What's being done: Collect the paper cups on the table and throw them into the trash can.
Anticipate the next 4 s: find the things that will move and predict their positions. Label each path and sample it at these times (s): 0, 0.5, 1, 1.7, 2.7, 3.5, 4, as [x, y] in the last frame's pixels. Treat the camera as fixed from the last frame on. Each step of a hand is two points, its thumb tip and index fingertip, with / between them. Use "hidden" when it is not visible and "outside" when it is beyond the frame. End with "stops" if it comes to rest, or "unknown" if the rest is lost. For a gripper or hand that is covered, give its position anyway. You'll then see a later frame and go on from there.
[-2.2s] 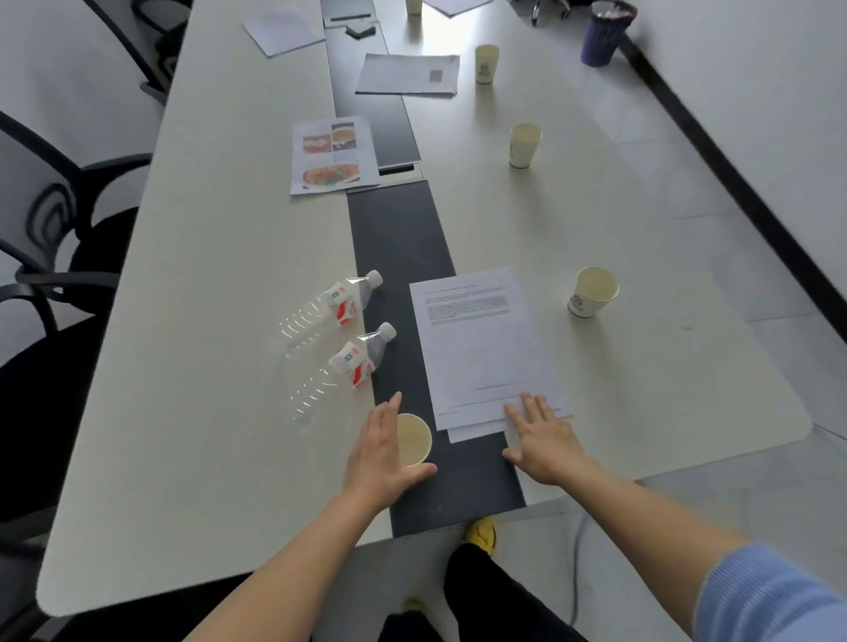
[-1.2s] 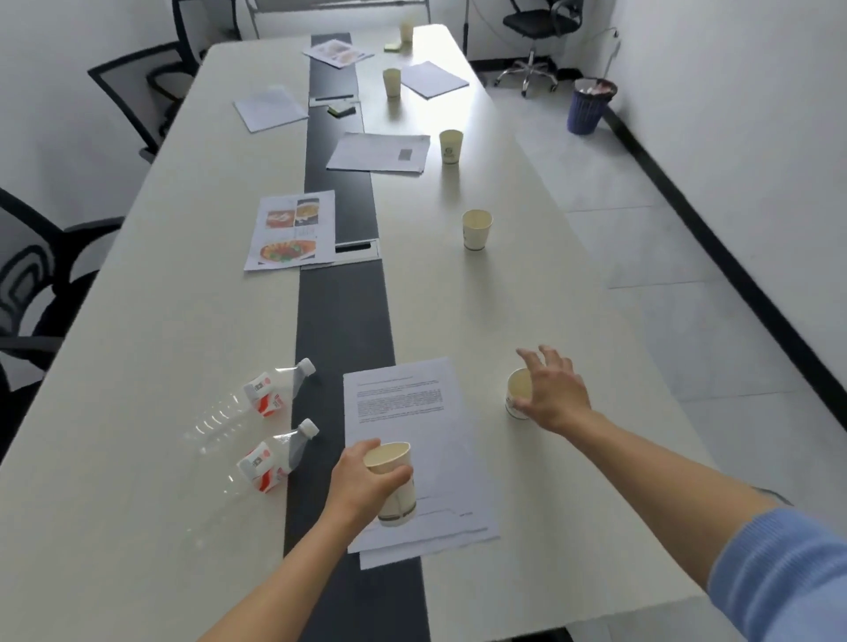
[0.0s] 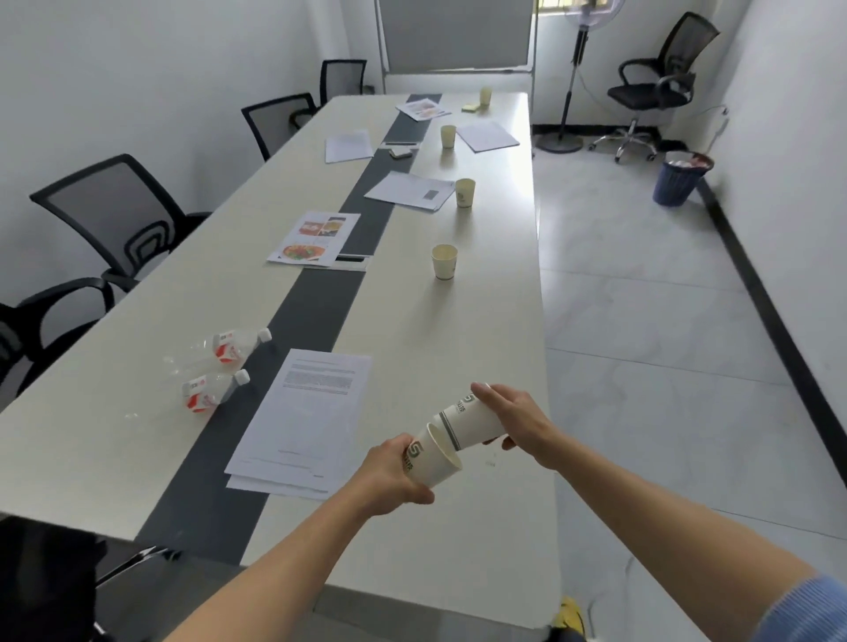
white paper cup: [431, 457] [560, 347] [516, 313] [456, 301] [468, 201] [462, 189] [493, 146]
white paper cup: [471, 420] [584, 339] [527, 304] [457, 293] hidden hidden hidden
white paper cup: [445, 261] [445, 261] [445, 261] [445, 261] [469, 194] [459, 192] hidden
white paper cup: [464, 192] [464, 192] [464, 192] [464, 192] [464, 192] [464, 177] [490, 137]
left hand: [432, 497]/[422, 462] [570, 374]/[555, 348] [528, 330]/[508, 318] [475, 305]/[450, 308] [484, 206]/[464, 207] [476, 190]/[457, 195] [507, 149]/[489, 152]
right hand: [474, 385]/[469, 402] [585, 309]/[568, 331] [531, 284]/[529, 300] [464, 268]/[459, 273] [478, 183]/[482, 185] [469, 168]/[468, 177] [495, 123]/[504, 135]

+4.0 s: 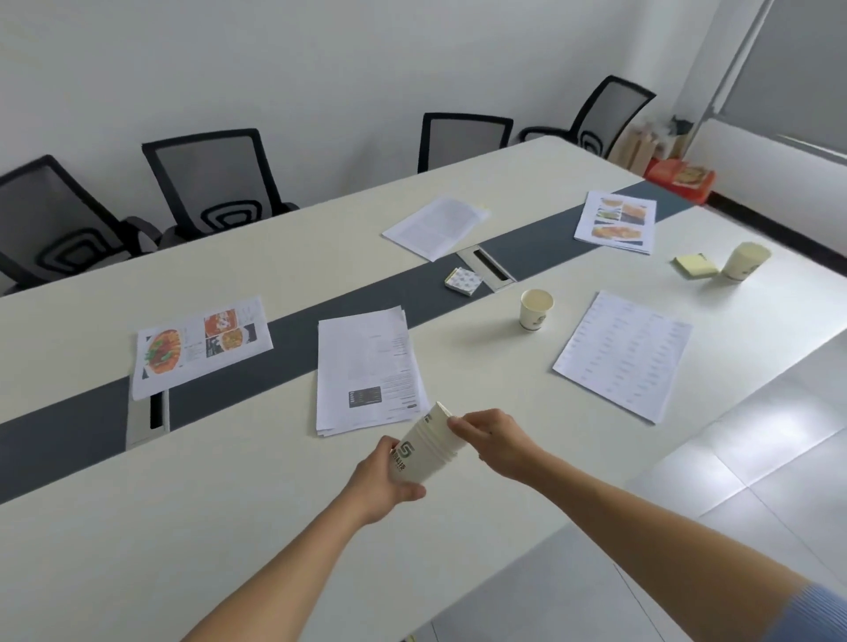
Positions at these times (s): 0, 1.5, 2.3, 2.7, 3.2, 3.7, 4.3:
white paper cup: [418, 454] [536, 342] [683, 316] [710, 280] [747, 270] [846, 253] outside
white paper cup: [535, 308] [548, 296] [686, 305] hidden hidden hidden hidden
white paper cup: [745, 261] [745, 261] [745, 261] [745, 261] [749, 261] outside outside
left hand: [424, 490]/[406, 455] [559, 356]/[528, 348] [708, 338]/[674, 322] [734, 297]/[698, 286] [771, 282]/[738, 275] outside/[835, 255] outside
right hand: [451, 419]/[468, 449] [569, 285]/[561, 291] [717, 290]/[697, 293] [749, 254]/[737, 238] [766, 263]/[742, 245] outside outside

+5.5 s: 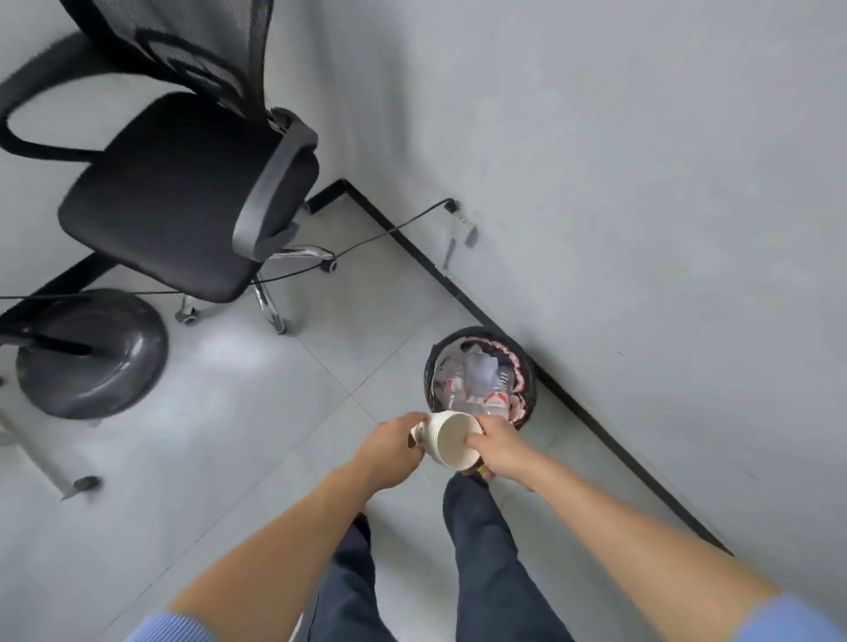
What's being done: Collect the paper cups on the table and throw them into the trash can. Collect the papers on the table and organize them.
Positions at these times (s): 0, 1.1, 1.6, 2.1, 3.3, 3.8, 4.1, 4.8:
white paper cup: [455, 441] [486, 373] [486, 373] [486, 373] hidden hidden hidden hidden
left hand: [418, 448]/[428, 418] [442, 388]/[437, 381] [394, 342]/[388, 332] [109, 556]/[116, 531] unknown
right hand: [475, 441]/[458, 426] [492, 393]/[485, 386] [458, 343]/[450, 336] [272, 414]/[247, 398] unknown

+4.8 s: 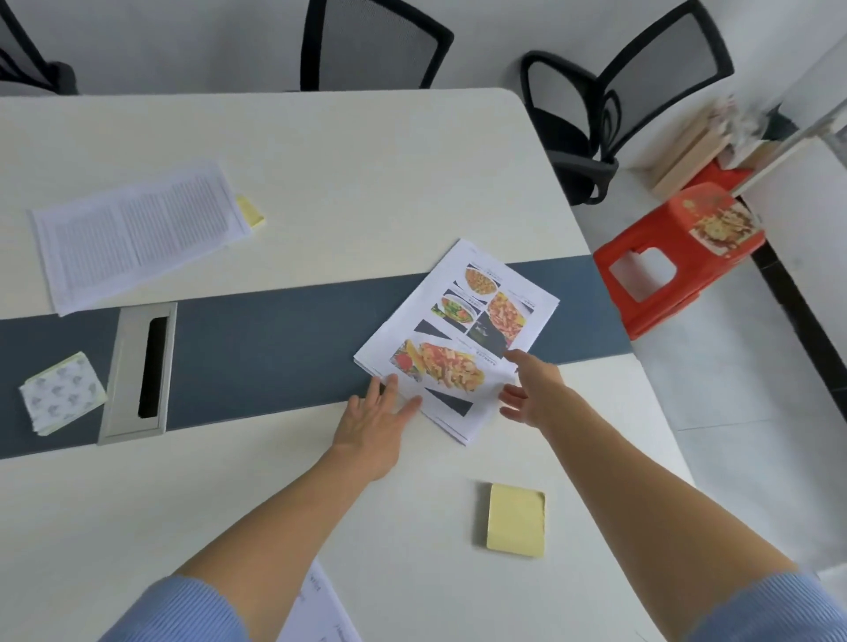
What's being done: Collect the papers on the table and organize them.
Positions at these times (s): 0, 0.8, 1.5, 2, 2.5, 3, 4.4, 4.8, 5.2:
papers with four food photos: [458, 339] [420, 424] outside outside outside outside outside hidden hidden
papers with word list: [315, 612] [315, 612] [315, 612] [315, 612] outside [223, 577] outside outside outside
left hand: [377, 431]/[416, 387] [357, 493]/[340, 484] outside outside outside outside outside outside outside
right hand: [499, 357]/[509, 373] [473, 470]/[459, 441] outside outside/[145, 594] outside/[212, 613] [224, 569]/[239, 538] outside outside outside

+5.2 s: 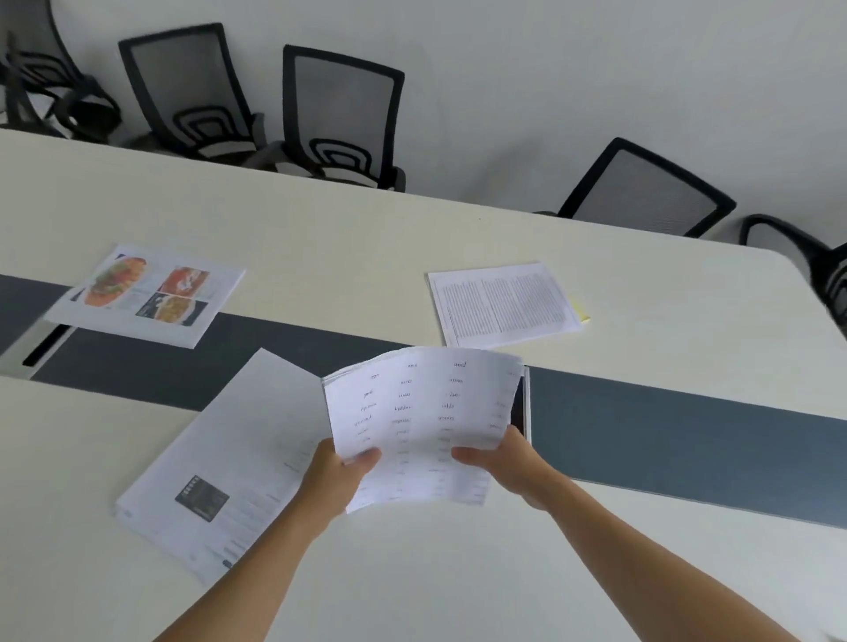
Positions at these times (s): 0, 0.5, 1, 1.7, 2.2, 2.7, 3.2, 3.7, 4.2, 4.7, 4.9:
papers with word list: [421, 428] [374, 417] [370, 414] [367, 625] hidden hidden hidden hidden hidden hidden hidden
papers with dense text: [503, 304] [503, 304] [503, 298] [371, 509] outside outside outside [9, 636] [76, 556] [82, 561] [81, 566]
left hand: [378, 452]/[380, 439] [341, 443]/[343, 442] [340, 441]/[345, 437] [337, 497]/[348, 512] outside/[367, 632] outside outside outside [22, 563]/[40, 539] stops
right hand: [451, 453]/[451, 433] [446, 333]/[473, 320] [479, 343]/[478, 327] [457, 597]/[407, 564] outside/[442, 593] outside outside [235, 487]/[279, 458] [281, 434]/[334, 386] [285, 419]/[325, 413] [266, 422]/[284, 433]

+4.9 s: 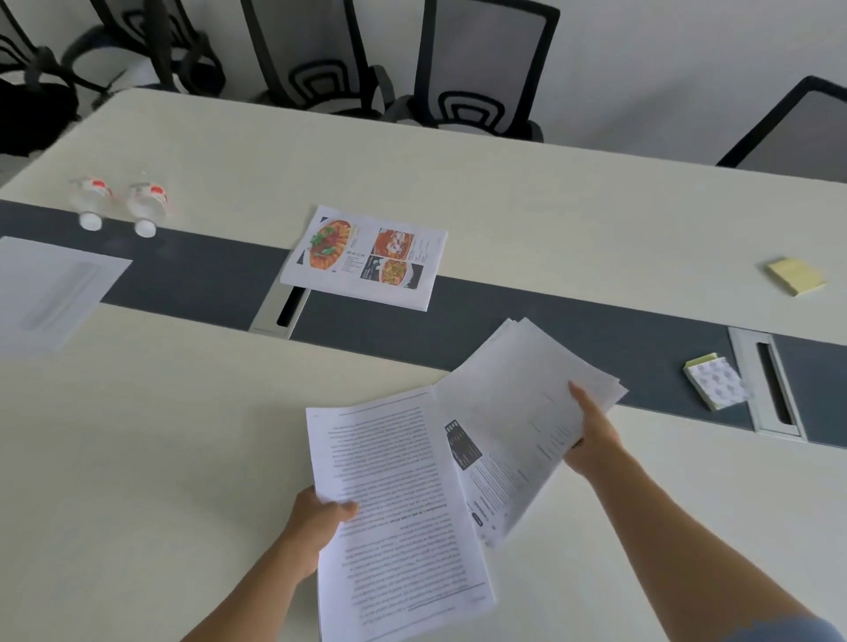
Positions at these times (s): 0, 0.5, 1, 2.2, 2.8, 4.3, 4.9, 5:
papers with dense text: [394, 516] [278, 531] [205, 459] hidden hidden hidden hidden hidden
papers with dark square picture: [523, 424] [394, 394] [256, 546] [232, 374] [270, 356] [191, 308] hidden hidden
papers with three food photos: [365, 257] [365, 257] [365, 257] [365, 257] [365, 257] [293, 369] [117, 414] [43, 417]
left hand: [354, 514]/[359, 495] [242, 502]/[249, 496] [229, 523]/[238, 503] [211, 395]/[212, 360] [239, 352]/[250, 344] [256, 363]/[261, 352] outside outside
right hand: [555, 388]/[554, 399] [452, 413]/[452, 397] [316, 525]/[333, 517] [290, 395]/[296, 355] [371, 268]/[395, 258] [297, 365]/[312, 371] [107, 415]/[128, 385] [29, 423]/[36, 394]

